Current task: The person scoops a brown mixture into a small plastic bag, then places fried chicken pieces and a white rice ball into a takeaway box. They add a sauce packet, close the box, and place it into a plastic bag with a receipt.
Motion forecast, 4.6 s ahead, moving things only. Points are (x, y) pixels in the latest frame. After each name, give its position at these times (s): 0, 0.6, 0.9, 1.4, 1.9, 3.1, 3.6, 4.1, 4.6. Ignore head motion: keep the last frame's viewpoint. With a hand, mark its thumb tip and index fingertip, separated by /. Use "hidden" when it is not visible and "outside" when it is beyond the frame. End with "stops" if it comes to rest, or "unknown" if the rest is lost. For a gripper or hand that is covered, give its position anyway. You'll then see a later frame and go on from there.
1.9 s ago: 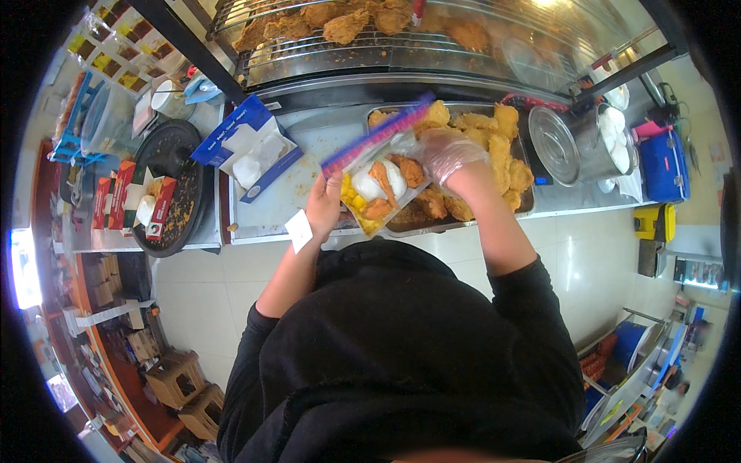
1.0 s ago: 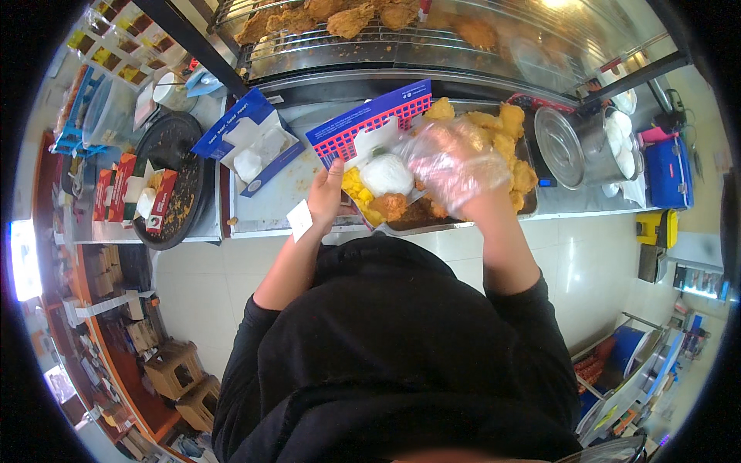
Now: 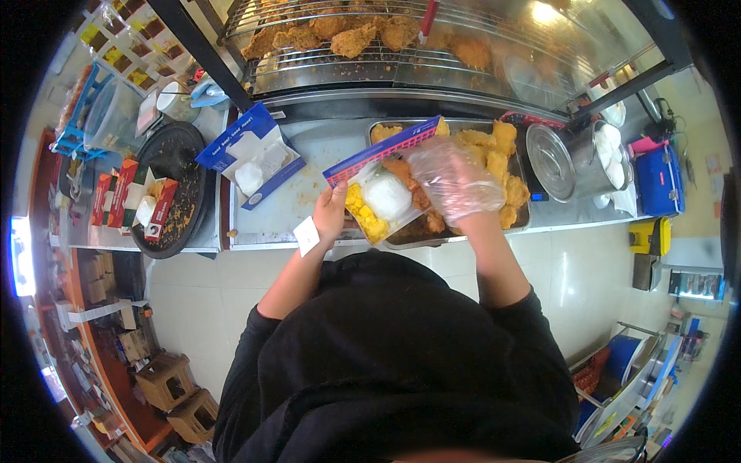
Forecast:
purple patterned takeaway box with chicken, rice and egg: (382, 185) (283, 200) (258, 210) (230, 211) (232, 201) (205, 260) (149, 306) (128, 298) (100, 263)
sliding glass door with red handle: (512, 49) (512, 49) (512, 39) (413, 22) (353, 17) (353, 17) (353, 17) (353, 17) hidden
slim fried chicken piece: (399, 169) (296, 179) (262, 190) (232, 192) (238, 183) (203, 242) (148, 292) (126, 284) (99, 252)
rounded fried chicken piece: (419, 197) (325, 191) (292, 197) (263, 197) (267, 189) (229, 238) (166, 290) (140, 278) (110, 247)
left hand: (344, 177)/(352, 185) (235, 213)/(254, 204) (209, 234)/(227, 221) (187, 246)/(206, 223) (190, 234)/(209, 214) (175, 296)/(194, 279) (131, 333)/(143, 312) (115, 326)/(127, 312) (91, 288)/(101, 278)
right hand: (428, 167)/(435, 147) (450, 114)/(452, 76) (443, 33)/(455, 9) (360, 100)/(351, 50) (448, 140)/(444, 133) unknown

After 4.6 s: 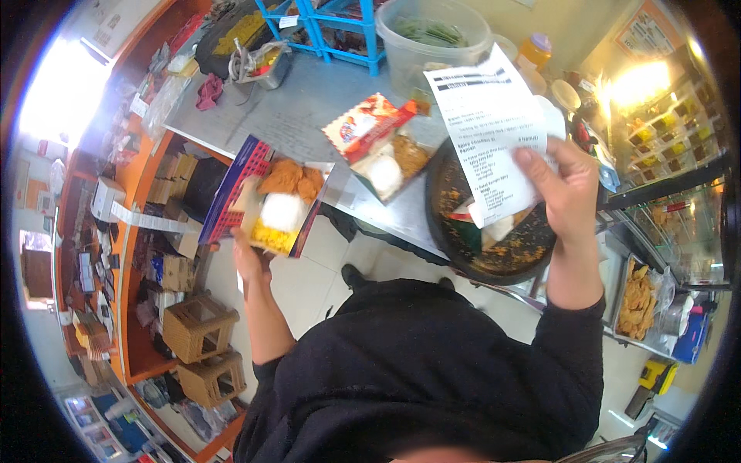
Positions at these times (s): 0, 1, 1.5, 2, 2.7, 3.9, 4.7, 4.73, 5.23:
purple patterned takeaway box with chicken, rice and egg: (271, 199) (275, 130) (279, 100) stops
curled white printed receipt: (486, 139) (265, 79) (243, 86) (237, 79) (240, 88) (228, 88) (212, 90) (218, 89) (240, 127)
white printed order receipt: (463, 79) (296, 65) (276, 99) (413, 239) (406, 211) (401, 210) (326, 148) stops
red and green takeaway box with chicken and rice: (391, 156) (391, 156) (391, 156) (391, 156) (391, 156) (391, 156) (381, 124) stops
left hand: (233, 227)/(251, 218) (248, 94)/(264, 77) (231, 70)/(248, 64) (227, 65)/(242, 59) (231, 74)/(245, 68) (219, 79)/(232, 72) (204, 82)/(218, 82) (205, 83)/(218, 81) (241, 129)/(240, 111)
right hand: (518, 157)/(513, 138) (263, 89)/(286, 52) (260, 111)/(295, 82) (399, 235)/(425, 236) (403, 206)/(415, 201) (395, 201)/(412, 202) (342, 154)/(355, 137) (326, 144)/(336, 125) (264, 115)/(288, 93)

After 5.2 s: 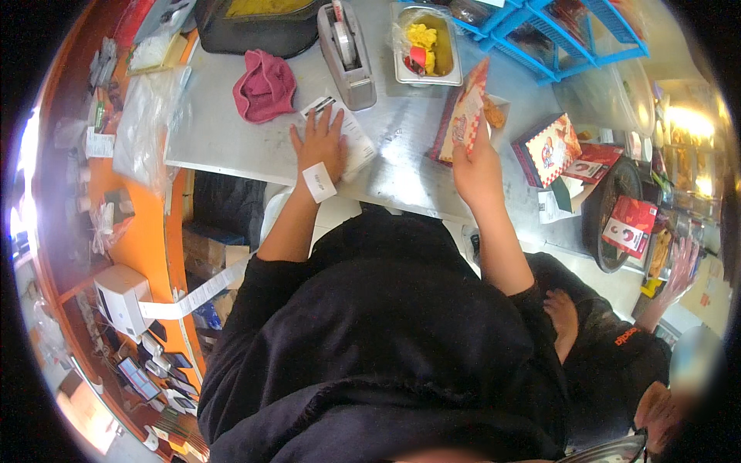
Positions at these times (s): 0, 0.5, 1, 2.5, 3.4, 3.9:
purple patterned takeaway box with chicken, rice and egg: (470, 118) (467, 161) (445, 192) (446, 188) (372, 162) (372, 163)
curled white printed receipt: (343, 137) (346, 141) (338, 103) stops
left hand: (342, 138)/(331, 108) (367, 133)/(334, 100) (372, 120)/(328, 89) (421, 139)/(401, 146) (385, 182)/(361, 114) (387, 161)/(378, 92)
right hand: (456, 146)/(483, 111) (488, 225)/(472, 190) (479, 251)/(458, 234) (484, 180)/(479, 188) (395, 80)/(388, 77) (372, 61)/(376, 65)

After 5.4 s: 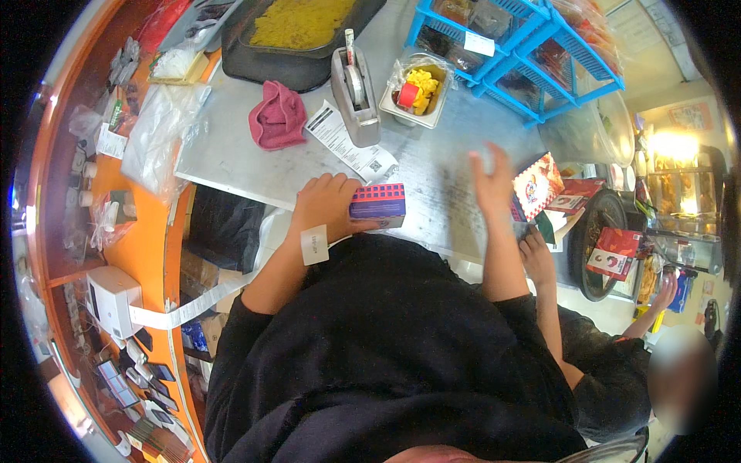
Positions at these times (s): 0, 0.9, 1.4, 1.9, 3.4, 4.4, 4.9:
purple patterned takeaway box with chicken, rice and egg: (368, 206) (344, 203) (230, 155) (247, 158) stops
closed purple patterned takeaway box: (536, 186) (476, 171) (351, 134) (217, 117) stops
clear plastic carrier bag: hidden hidden hidden (160, 131) (132, 143) (167, 97) (153, 167)
left hand: (374, 226)/(358, 190) (344, 204)/(314, 190) (218, 152)/(221, 162) (173, 134)/(176, 131) (130, 119)/(136, 116) (130, 125)/(141, 114) (152, 157)/(154, 151)
right hand: (468, 157)/(485, 148) (467, 185)/(498, 146) (372, 168)/(391, 103) (229, 147)/(236, 89) (146, 113)/(163, 75) (210, 46)/(218, 47) (169, 164)/(171, 149)

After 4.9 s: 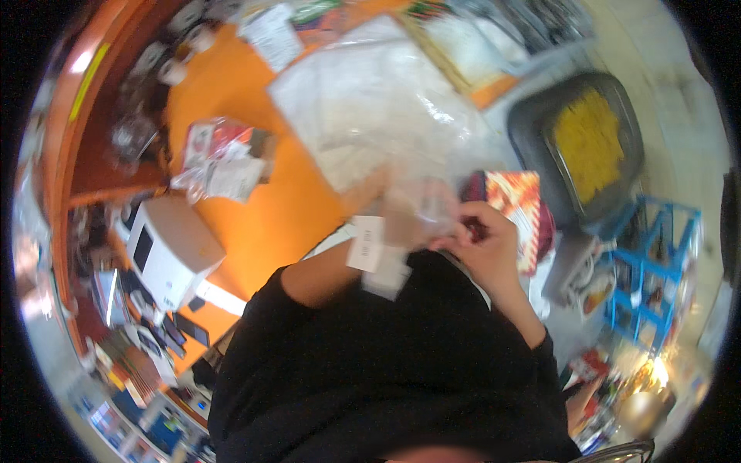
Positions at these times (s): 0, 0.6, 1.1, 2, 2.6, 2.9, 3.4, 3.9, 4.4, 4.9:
closed purple patterned takeaway box: (512, 218) (512, 218) (512, 218) (512, 218) (512, 218) (512, 218) (512, 218) (503, 217) (494, 173) (393, 189)
clear plastic carrier bag: (411, 214) (438, 225) (485, 216) (429, 196) (401, 161) (416, 163) (422, 173) (420, 166) (404, 170) (391, 171)
small clear plastic packet: hidden hidden hidden hidden (482, 33) (486, 31) (457, 59) hidden hidden hidden
left hand: (440, 227)/(440, 211) (404, 193)/(395, 184) (369, 133)/(359, 148) (372, 199)/(363, 171) (369, 190)/(364, 180) (384, 183)/(376, 166) (387, 174)/(383, 177) (391, 186)/(383, 179) (384, 185)/(380, 174) (314, 189)/(331, 190)
right hand: (440, 235)/(449, 213) (485, 245)/(492, 238) (542, 264)/(557, 274) (486, 176)/(477, 152) (488, 56)/(487, 51) (500, 36)/(503, 35) (469, 89)/(466, 87) (488, 222)/(539, 188) (474, 229)/(489, 163) (412, 208)/(381, 176)

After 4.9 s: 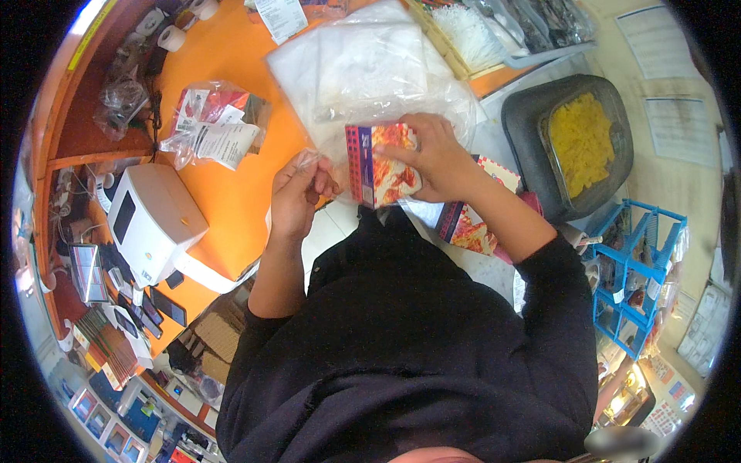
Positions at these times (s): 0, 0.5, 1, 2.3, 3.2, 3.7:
purple patterned takeaway box with chicken, rice and egg: (477, 214) (477, 214) (477, 214) (534, 207) (401, 177) (395, 170)
closed purple patterned takeaway box: (388, 164) (390, 200) (399, 205) (417, 180) hidden hidden
clear plastic carrier bag: (388, 145) (387, 179) (391, 203) (414, 189) (384, 164) (405, 160)
left hand: (308, 157)/(325, 160) (305, 149)/(306, 103) (328, 253)/(327, 144) (345, 215)/(375, 137) (345, 178)/(329, 95) (408, 243)/(454, 166)
right hand: (405, 186)/(378, 148) (417, 214)/(363, 188) (432, 222)/(375, 204) (535, 227)/(540, 162) (422, 204)/(368, 172) (413, 174)/(383, 151)

